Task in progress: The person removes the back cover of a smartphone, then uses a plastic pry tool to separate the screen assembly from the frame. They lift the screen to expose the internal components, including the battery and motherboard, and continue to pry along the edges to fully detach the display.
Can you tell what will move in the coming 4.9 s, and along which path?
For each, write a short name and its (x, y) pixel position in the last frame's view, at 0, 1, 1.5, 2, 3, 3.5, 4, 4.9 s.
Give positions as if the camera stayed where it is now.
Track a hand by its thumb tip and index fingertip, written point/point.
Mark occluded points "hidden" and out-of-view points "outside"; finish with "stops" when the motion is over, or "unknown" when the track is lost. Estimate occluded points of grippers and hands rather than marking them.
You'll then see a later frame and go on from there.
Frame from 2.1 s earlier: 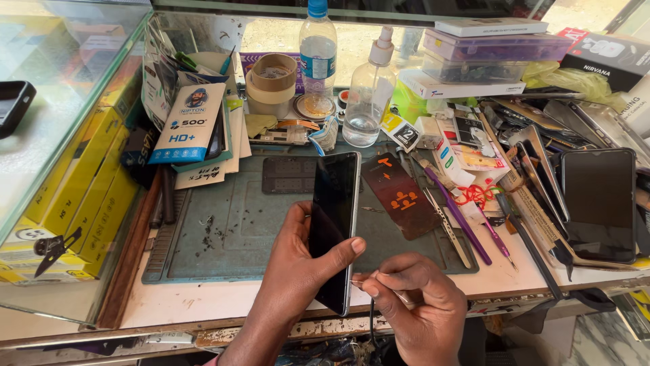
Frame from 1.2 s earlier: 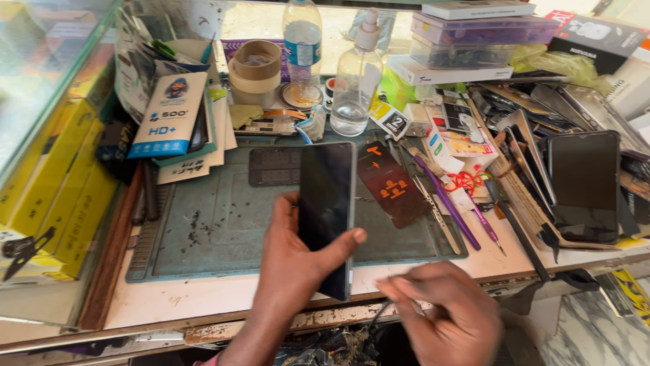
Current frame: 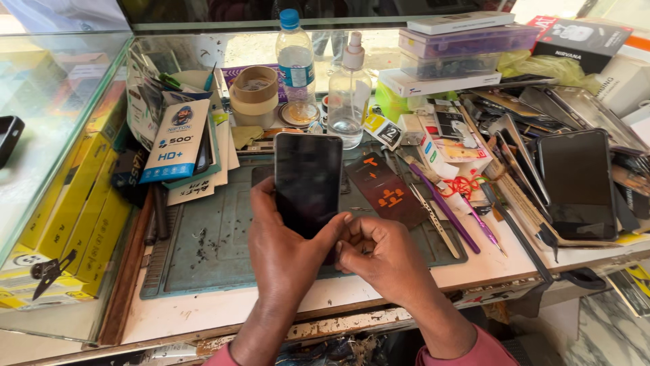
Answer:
left hand: (345, 216)/(282, 181) (342, 215)/(273, 182) (341, 215)/(274, 184) (340, 215)/(274, 184) (340, 217)/(275, 187) (339, 219)/(275, 186) (336, 220)/(272, 187) (332, 221)/(271, 191)

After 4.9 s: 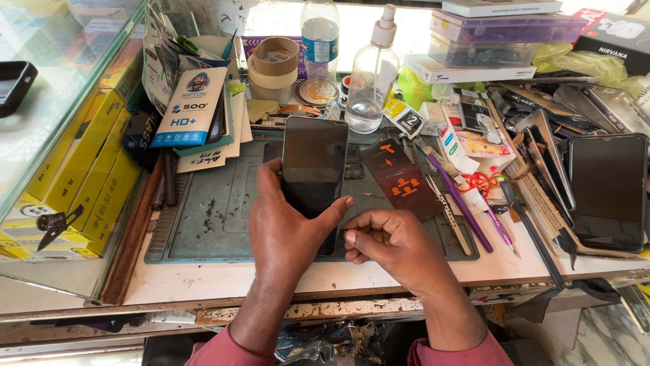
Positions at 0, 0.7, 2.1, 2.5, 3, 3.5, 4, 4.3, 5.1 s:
black smartphone with silver frame: (313, 182) (302, 185) (276, 182) (276, 183) (279, 184) (278, 185) (281, 186) (278, 186) (240, 182)
small SIM tray with card: hidden (351, 258) (343, 149) (347, 146) (344, 147) (339, 148) (340, 151) (347, 152) (347, 152)
left hand: (347, 202)/(286, 165) (339, 200)/(280, 171) (311, 196)/(261, 173) (310, 196)/(262, 170) (314, 198)/(265, 171) (315, 198)/(264, 172) (315, 198)/(265, 172) (313, 197)/(264, 171) (272, 200)/(229, 171)
right hand: (349, 235)/(344, 233) (367, 261)/(362, 250) (347, 159)/(353, 151) (350, 153)/(353, 145) (349, 155)/(350, 148) (348, 156)/(353, 152) (348, 157)/(352, 152) (353, 149)/(358, 143) (413, 253)/(416, 239)

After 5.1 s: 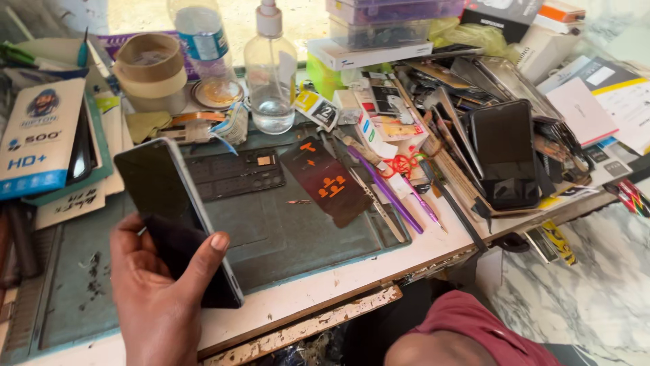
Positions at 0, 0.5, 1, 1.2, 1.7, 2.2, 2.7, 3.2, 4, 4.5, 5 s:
black smartphone with silver frame: (180, 222) (242, 221) (229, 229) (228, 227) (229, 229) (235, 229) (261, 220) (293, 240) (293, 256) (293, 258) (302, 255)
dark plastic sheet with orange print: (325, 181) (325, 181) (325, 181) (352, 194) (407, 152) (498, 183) (418, 292) (446, 298) (471, 257) (454, 320) (438, 321)
left hand: (222, 238)/(165, 211) (264, 233)/(237, 203) (244, 234)/(221, 206) (246, 234)/(221, 205) (251, 236)/(220, 206) (259, 238)/(220, 203) (268, 230)/(241, 202) (241, 229)/(225, 209) (265, 261)/(247, 239) (278, 264)/(250, 250) (290, 261)/(262, 250)
right hand: (386, 286)/(387, 272) (326, 294)/(321, 281) (366, 214)/(384, 175) (365, 218)/(383, 171) (411, 180)/(406, 174) (439, 210)/(451, 194) (345, 287)/(341, 263) (361, 269)/(370, 243) (374, 255)/(374, 237) (380, 265)/(375, 253) (378, 259)/(375, 244)

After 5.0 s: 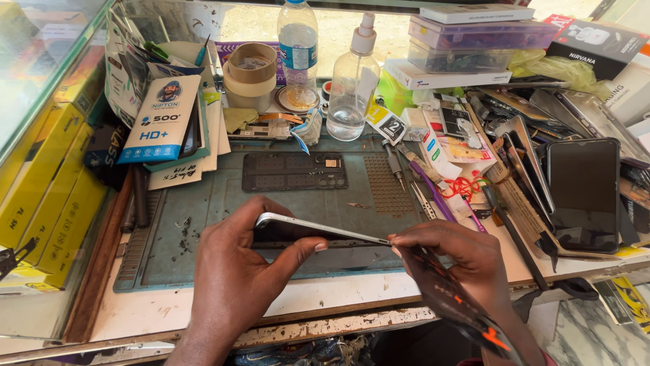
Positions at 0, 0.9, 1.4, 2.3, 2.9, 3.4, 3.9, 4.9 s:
black smartphone with silver frame: (327, 242) (335, 234) (333, 239) (332, 232) (340, 246) (437, 243) (421, 224) (428, 227)
dark plastic sheet with orange print: (457, 303) (429, 309) (376, 311) (329, 298) (299, 323) (397, 232) (405, 301) (512, 224)
left hand: (316, 246)/(290, 233) (337, 237)/(298, 213) (340, 245)/(305, 223) (345, 247)/(309, 223) (354, 271)/(339, 240) (404, 239)/(385, 214) (429, 248)/(395, 228) (430, 246)/(410, 201)
right hand: (400, 254)/(399, 239) (400, 263)/(400, 236) (394, 269)/(396, 237) (379, 266)/(385, 231) (365, 278)/(375, 244) (421, 244)/(431, 206) (439, 262)/(462, 217) (482, 216)/(489, 193)

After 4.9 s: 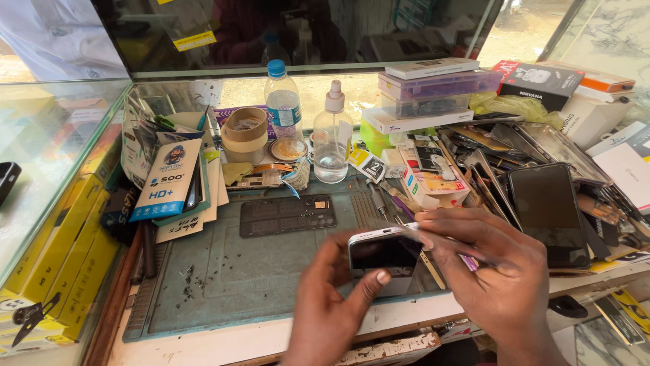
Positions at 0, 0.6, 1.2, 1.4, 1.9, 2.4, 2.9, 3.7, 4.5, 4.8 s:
black smartphone with silver frame: (386, 254) (349, 255) (362, 272) (363, 270) (363, 271) (361, 272) (359, 269) (361, 268) (333, 282) (324, 283)
dark plastic sheet with orange print: (452, 245) (391, 241) (414, 246) (413, 260) (401, 294) (355, 325) (380, 323) (356, 319) (348, 327) (333, 332)
left hand: (390, 272)/(372, 233) (336, 273)/(340, 231) (353, 281)/(340, 259) (353, 283)/(339, 260) (352, 284)/(335, 266) (351, 286)/(335, 269) (352, 286)/(335, 270) (347, 280)/(334, 271) (299, 305)/(309, 272) (305, 295)/(311, 270)
right hand: (429, 241)/(429, 220) (392, 261)/(397, 251) (383, 276)/(389, 273) (384, 269)/(389, 264) (388, 287)/(388, 256) (396, 286)/(377, 263) (399, 283)/(381, 259) (387, 282)/(382, 264) (374, 289)/(367, 267) (367, 296)/(353, 274)

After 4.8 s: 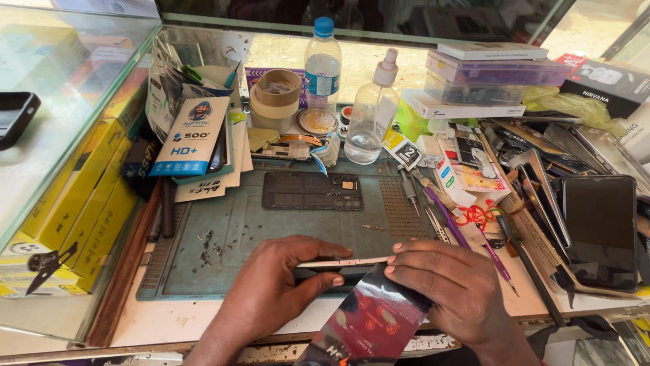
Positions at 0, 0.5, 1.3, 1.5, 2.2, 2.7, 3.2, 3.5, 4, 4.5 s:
black smartphone with silver frame: (361, 269) (355, 272) (340, 274) (335, 272) (318, 273) (309, 269) stops
dark plastic sheet with orange print: (366, 322) (363, 326) (350, 330) (327, 331) (301, 338) (285, 340) (277, 341) (295, 339) (309, 333) (296, 335)
left hand: (340, 280)/(347, 254) (336, 283)/(346, 262) (332, 286)/(347, 263) (326, 286)/(347, 264) (319, 288)/(337, 261) (311, 285)/(319, 264) (311, 284)/(315, 267) (304, 287)/(313, 266) (313, 283)/(321, 271) (316, 281)/(321, 266)
right hand: (405, 289)/(395, 265) (372, 294)/(374, 269) (359, 296)/(358, 275) (357, 306)/(349, 277) (339, 298)/(326, 277) (336, 299)/(319, 272) (327, 300)/(310, 274) (324, 297)/(313, 279) (336, 291)/(324, 276) (334, 299)/(323, 276)

